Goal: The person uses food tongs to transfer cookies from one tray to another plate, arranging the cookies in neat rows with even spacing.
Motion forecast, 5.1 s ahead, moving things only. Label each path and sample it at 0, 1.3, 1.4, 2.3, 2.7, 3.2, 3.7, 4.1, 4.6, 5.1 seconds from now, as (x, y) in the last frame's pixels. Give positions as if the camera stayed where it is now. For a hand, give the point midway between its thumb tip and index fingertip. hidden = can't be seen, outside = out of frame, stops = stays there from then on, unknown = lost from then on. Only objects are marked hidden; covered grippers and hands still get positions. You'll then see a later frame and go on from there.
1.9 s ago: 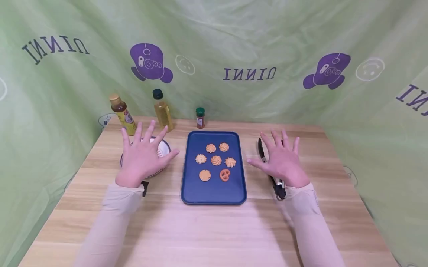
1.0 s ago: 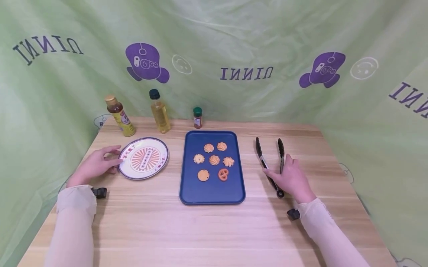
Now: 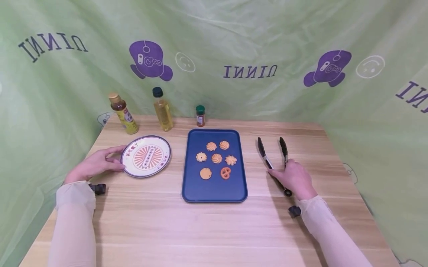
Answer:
black and steel food tongs: (276, 165) (253, 146) (248, 146) (230, 153) (229, 153) (227, 154) (224, 152) (206, 149) (178, 147) (160, 149)
round swirl cookie: (211, 146) (211, 146) (211, 146) (211, 146) (211, 146) (210, 147) (207, 145) (190, 143) (163, 141) (146, 145)
right hand: (278, 173) (261, 152) (257, 152) (239, 158) (237, 159) (237, 160) (233, 158) (216, 155) (187, 154) (171, 157)

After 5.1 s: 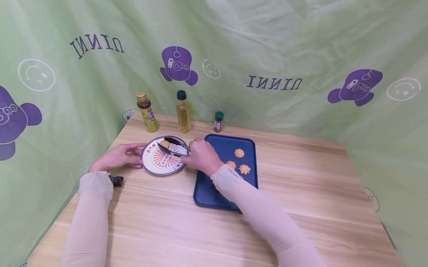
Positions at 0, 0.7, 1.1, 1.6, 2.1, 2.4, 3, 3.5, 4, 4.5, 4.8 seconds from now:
black and steel food tongs: (179, 149) (176, 149) (180, 150) (209, 151) (236, 154) (250, 158) (258, 164) (258, 164) (258, 164) (254, 162) (252, 159)
right hand: (187, 157) (185, 157) (190, 156) (216, 157) (245, 160) (260, 165) (269, 172) (269, 172) (269, 172) (264, 170) (262, 167)

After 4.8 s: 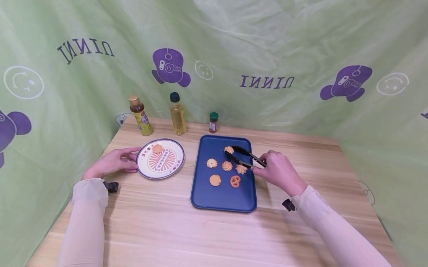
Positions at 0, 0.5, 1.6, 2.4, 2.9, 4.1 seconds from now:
black and steel food tongs: (247, 159) (232, 156) (188, 153) (183, 155) (183, 156) (212, 168)
round swirl cookie: (229, 150) (214, 148) (171, 147) (168, 150) stops
right hand: (258, 166) (244, 163) (197, 163) (193, 165) (193, 166) (223, 174)

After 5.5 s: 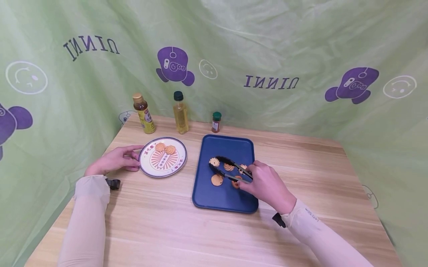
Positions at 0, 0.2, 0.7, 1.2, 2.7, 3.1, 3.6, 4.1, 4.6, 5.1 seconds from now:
black and steel food tongs: (233, 171) (233, 171) (230, 165) (216, 155) (168, 160) (168, 160) (175, 153) (192, 155) (212, 160) (233, 166)
scalloped cookie with center hole: (214, 162) (214, 162) (211, 156) (198, 148) (152, 154) stops
right hand: (245, 179) (246, 179) (242, 173) (226, 163) (178, 167) (177, 167) (186, 160) (202, 162) (222, 168) (243, 174)

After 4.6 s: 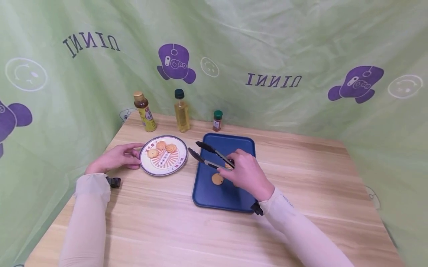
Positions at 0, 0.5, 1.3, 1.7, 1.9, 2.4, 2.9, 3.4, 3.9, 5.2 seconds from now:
black and steel food tongs: (213, 159) (234, 165) (249, 176) (249, 176) (249, 177) (247, 175) (237, 173) (214, 167) (186, 167) (179, 164)
round swirl cookie: (230, 165) (230, 165) (230, 165) (230, 164) (229, 165) (228, 164) (218, 161) (194, 156) (170, 158) (162, 156)
right hand: (223, 167) (244, 173) (262, 184) (261, 184) (261, 185) (259, 183) (249, 180) (224, 176) (197, 175) (190, 172)

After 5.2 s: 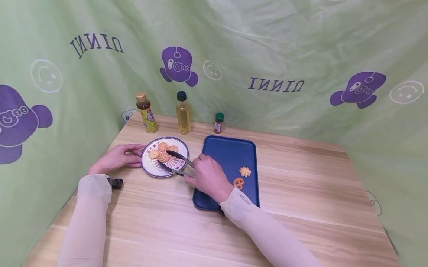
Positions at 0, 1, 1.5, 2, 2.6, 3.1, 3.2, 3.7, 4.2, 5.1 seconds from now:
black and steel food tongs: (181, 165) (207, 171) (240, 178) (261, 184) (264, 186) (264, 187) (264, 187) (263, 185) (252, 178) (200, 166)
flower-shaped cookie: (245, 171) (245, 171) (245, 171) (245, 171) (245, 171) (247, 171) (247, 171) (246, 170) (234, 163) (183, 158)
right hand: (191, 174) (219, 181) (251, 187) (271, 194) (274, 196) (275, 197) (276, 197) (274, 195) (262, 188) (210, 175)

